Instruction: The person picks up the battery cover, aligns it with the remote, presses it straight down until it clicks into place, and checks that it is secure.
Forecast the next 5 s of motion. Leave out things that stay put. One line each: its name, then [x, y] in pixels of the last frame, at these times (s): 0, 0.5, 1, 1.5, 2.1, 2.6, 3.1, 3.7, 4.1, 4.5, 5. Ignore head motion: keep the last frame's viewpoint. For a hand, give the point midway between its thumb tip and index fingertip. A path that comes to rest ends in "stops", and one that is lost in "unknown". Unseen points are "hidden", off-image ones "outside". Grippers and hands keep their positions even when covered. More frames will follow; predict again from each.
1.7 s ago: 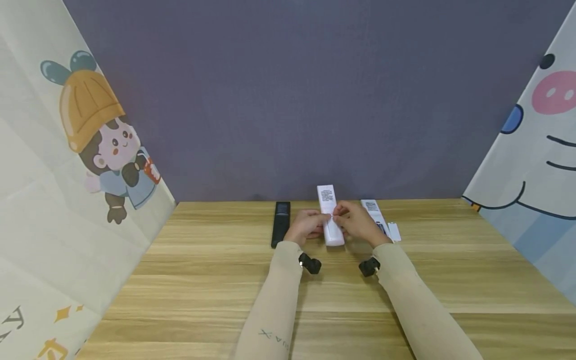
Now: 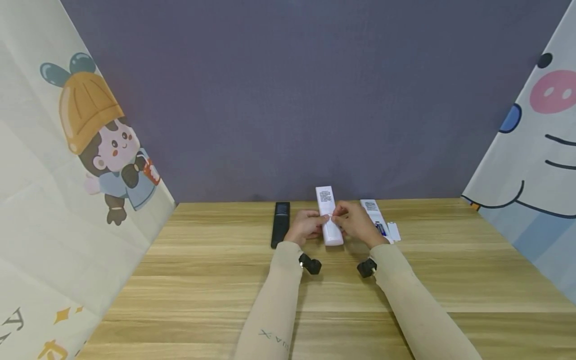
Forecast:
left hand: [331, 218] [331, 218] [332, 220] [331, 221] [328, 218] [328, 218] [330, 223] [332, 229] [331, 232] stops

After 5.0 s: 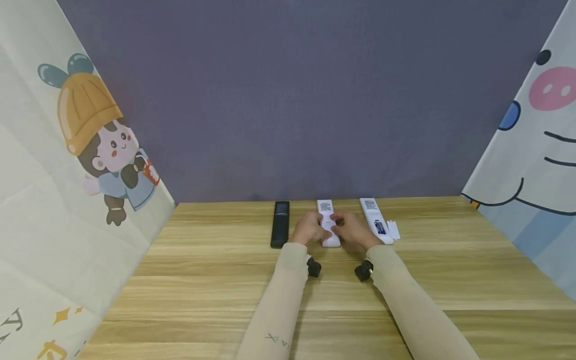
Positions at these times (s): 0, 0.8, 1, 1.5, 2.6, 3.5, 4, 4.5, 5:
left hand: [330, 234] [330, 234] [331, 234] [330, 235] [334, 209] [376, 223] [381, 227] stops
right hand: [335, 223] [335, 224] [335, 224] [335, 224] [362, 210] [395, 213] [399, 221] [398, 225] [401, 228]

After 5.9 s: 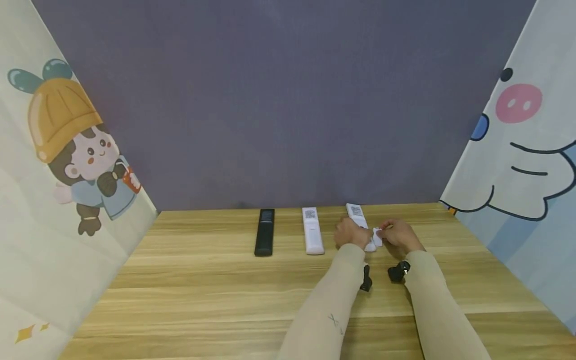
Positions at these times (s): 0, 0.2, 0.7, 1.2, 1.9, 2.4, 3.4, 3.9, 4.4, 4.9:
white battery cover: [377, 237] [378, 237] [379, 237] [379, 237] [380, 235] [381, 232] [384, 228] [383, 226] stops
right hand: [384, 234] [385, 234] [385, 235] [385, 235] [388, 231] [388, 227] [391, 222] [391, 220] [389, 217] [389, 215]

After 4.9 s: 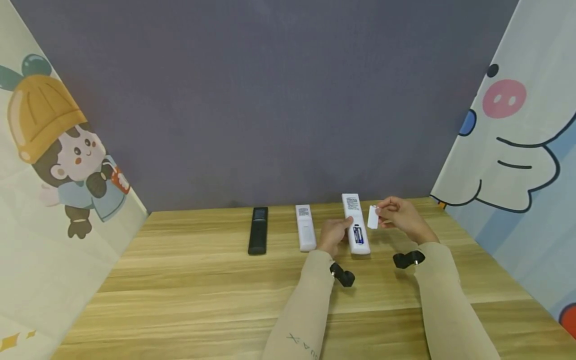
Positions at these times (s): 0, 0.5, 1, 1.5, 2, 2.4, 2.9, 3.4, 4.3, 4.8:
white battery cover: [373, 218] [371, 218] [368, 219] [366, 221] [364, 224] [362, 227] [361, 230] stops
right hand: [381, 211] [378, 211] [376, 212] [374, 215] [371, 217] [370, 220] [368, 223] [367, 224] [364, 226] [365, 228]

